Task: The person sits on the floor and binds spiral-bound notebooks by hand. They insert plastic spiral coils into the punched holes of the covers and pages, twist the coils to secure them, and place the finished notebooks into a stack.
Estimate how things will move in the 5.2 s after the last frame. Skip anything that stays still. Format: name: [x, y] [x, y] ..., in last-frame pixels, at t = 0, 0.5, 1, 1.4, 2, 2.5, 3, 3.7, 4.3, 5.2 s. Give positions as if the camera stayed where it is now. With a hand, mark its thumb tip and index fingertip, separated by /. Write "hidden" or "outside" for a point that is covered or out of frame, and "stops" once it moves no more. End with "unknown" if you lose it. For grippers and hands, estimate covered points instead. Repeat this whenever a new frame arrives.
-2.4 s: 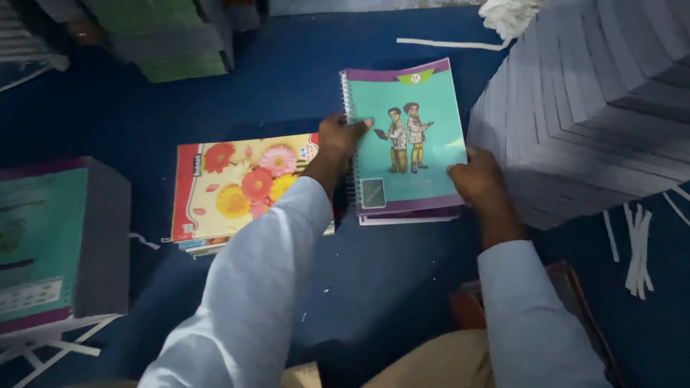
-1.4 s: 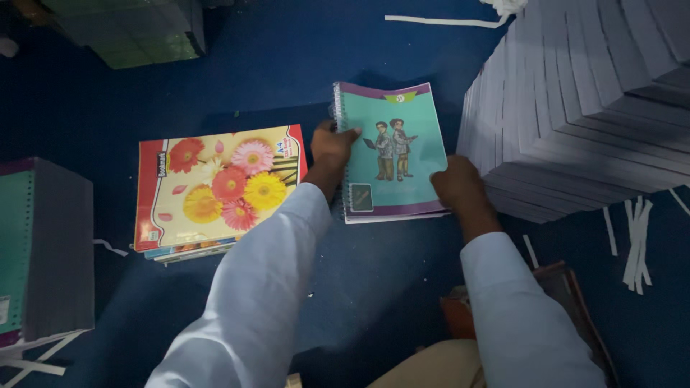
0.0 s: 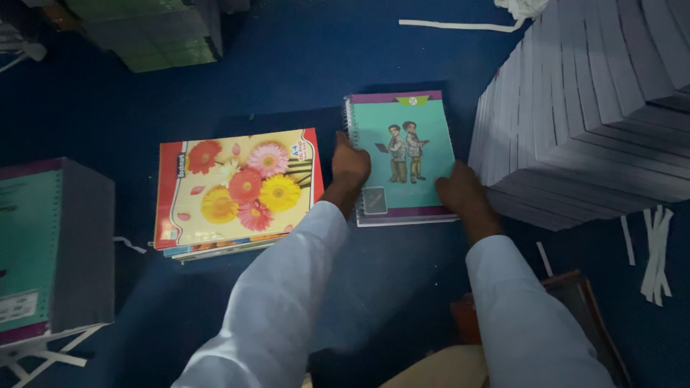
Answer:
teal spiral-bound notebook: [402, 155] [403, 153] [400, 152] [399, 159] [399, 172] stops
teal unbound punched notebook: [22, 250] [22, 250] [22, 250] [22, 250] [22, 250] [22, 250] [22, 250] outside outside outside
left hand: [359, 150]/[339, 128] [378, 170]/[350, 165] [397, 175]/[340, 154] [394, 182]/[355, 144] [183, 248]/[171, 222] [18, 297]/outside outside/[7, 318] [11, 354]/[12, 318] outside outside
right hand: [438, 179]/[450, 171] [442, 177]/[451, 171] [443, 177]/[456, 168] [432, 168]/[439, 148] [322, 231]/[328, 188] [304, 251]/[298, 209] [297, 257]/[288, 215] [288, 262]/[279, 221] [172, 283]/[171, 258] [33, 297]/[41, 296]

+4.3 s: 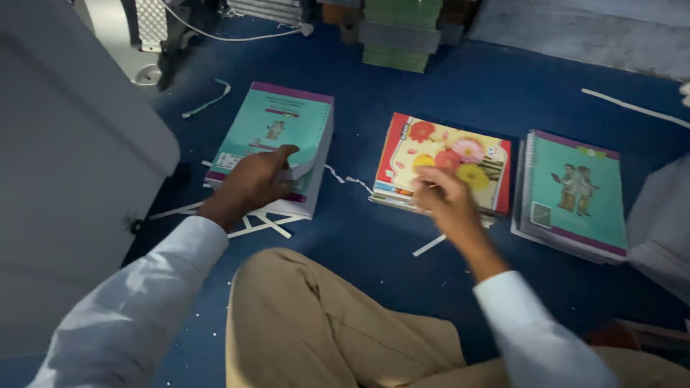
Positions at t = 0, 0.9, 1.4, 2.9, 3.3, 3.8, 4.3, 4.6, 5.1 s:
teal unbound punched notebook: [274, 134] [269, 128] [270, 134] [427, 109] [486, 116] [503, 127] [499, 131] [496, 132] [491, 128]
left hand: [287, 188]/[294, 149] [289, 192]/[289, 148] [316, 135]/[308, 122] [426, 71]/[433, 55] [440, 104]/[441, 72] [453, 123]/[454, 96] [454, 124]/[450, 90] [456, 122]/[447, 103] [452, 123]/[442, 101]
right hand: [417, 185]/[414, 172] [301, 169]/[296, 172] [296, 174]/[300, 170] [479, 133]/[475, 131] [513, 135]/[528, 102] [527, 139]/[555, 114] [523, 138]/[555, 113] [524, 138]/[544, 118] [516, 140]/[542, 113]

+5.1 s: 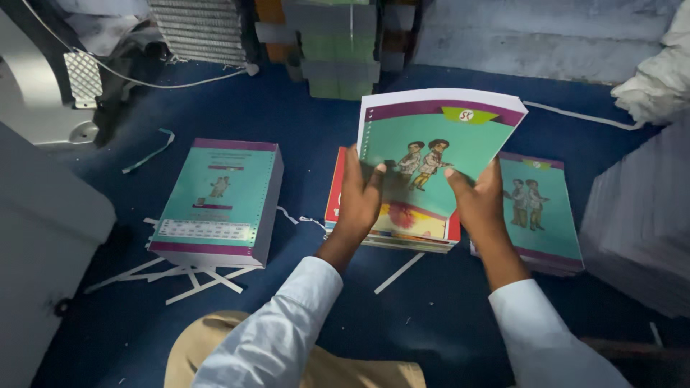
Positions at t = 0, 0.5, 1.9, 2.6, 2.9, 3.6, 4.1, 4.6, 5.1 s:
teal unbound punched notebook: [429, 158] [428, 160] [406, 179] [418, 189] [429, 167] [425, 176] stops
left hand: [381, 165]/[369, 143] [384, 165]/[375, 155] [378, 190]/[370, 184] [348, 163]/[354, 165] [358, 164]/[362, 148] [363, 181]/[335, 159] [360, 180]/[349, 157] [362, 178]/[348, 160] [360, 175]/[355, 167]
right hand: [448, 173]/[468, 145] [446, 173]/[466, 142] [447, 203]/[453, 183] [476, 200]/[469, 173] [481, 186]/[485, 161] [471, 192]/[474, 169] [470, 190]/[475, 173] [467, 192]/[477, 167] [471, 188]/[476, 172]

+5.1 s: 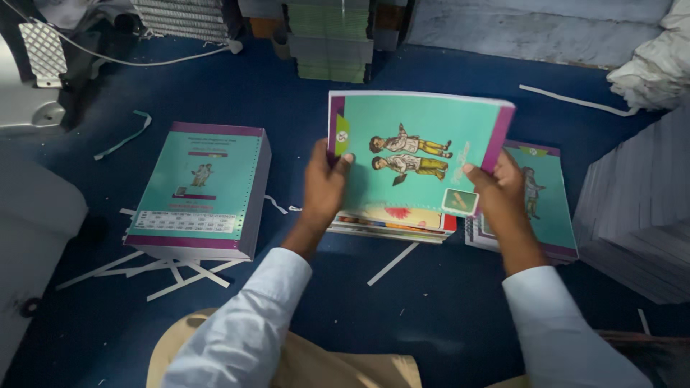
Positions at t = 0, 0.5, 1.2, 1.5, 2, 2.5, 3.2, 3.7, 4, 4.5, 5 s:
teal unbound punched notebook: [414, 154] [404, 181] [401, 186] [394, 186] [399, 186] [391, 189] stops
clear plastic spiral coil: hidden hidden hidden hidden hidden hidden hidden hidden outside outside [474, 234]
left hand: [352, 156]/[345, 147] [348, 176]/[344, 174] [347, 180]/[336, 177] [346, 186]/[321, 162] [424, 169]/[395, 142] [671, 255]/[645, 234] outside outside/[669, 300] outside outside [483, 249]/[483, 230]
right hand: [466, 169]/[472, 152] [456, 180]/[457, 166] [448, 184]/[464, 167] [446, 185]/[460, 165] [515, 151]/[519, 142] outside outside/[679, 367] [662, 383]/[651, 368] outside outside [508, 244]/[491, 236]

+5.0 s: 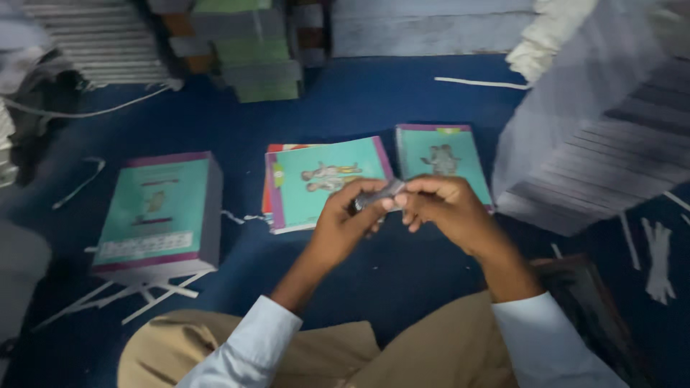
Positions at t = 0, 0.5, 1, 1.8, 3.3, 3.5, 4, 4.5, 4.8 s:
clear plastic spiral coil: [379, 196] [332, 213] [339, 211] [346, 221] [345, 224] [346, 224] [356, 215] [354, 207] [355, 207]
left hand: [386, 207]/[388, 192] [338, 227]/[332, 212] [317, 224]/[316, 209] [317, 226]/[328, 227] [326, 224]/[335, 229] [333, 226]/[337, 229] [338, 231]/[340, 235] [347, 223]/[353, 217] [351, 225]/[358, 216]
right hand: [404, 199]/[395, 196] [348, 215]/[341, 215] [379, 196]/[368, 200] [389, 209]/[387, 219] [381, 206]/[380, 213] [380, 206]/[379, 213] [386, 203]/[387, 208] [362, 212]/[362, 204] [362, 214]/[361, 208]

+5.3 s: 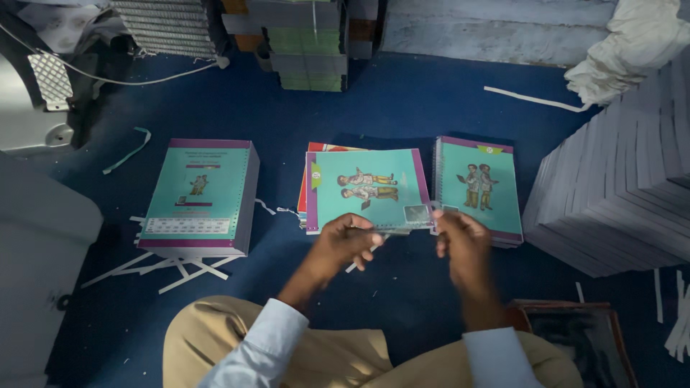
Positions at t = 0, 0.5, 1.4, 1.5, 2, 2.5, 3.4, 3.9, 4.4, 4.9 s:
clear plastic spiral coil: [405, 228] [397, 229] [383, 214] [383, 212] [389, 212] [398, 221] [402, 218] [412, 221] [404, 223] [397, 207]
left hand: [378, 239]/[373, 228] [342, 230]/[350, 243] [283, 216]/[284, 217] [274, 211]/[273, 215] [314, 221]/[323, 219] [372, 230]/[386, 231] [386, 222]/[398, 226] [381, 229]/[377, 218] [342, 227]/[350, 223] [311, 208]/[319, 218]
right hand: [438, 217]/[440, 225] [457, 211]/[460, 215] [483, 207]/[489, 212] [488, 209]/[492, 213] [461, 207]/[463, 208] [427, 213]/[428, 206] [404, 230]/[403, 221] [445, 212]/[444, 215] [464, 206]/[463, 208] [477, 206]/[476, 208]

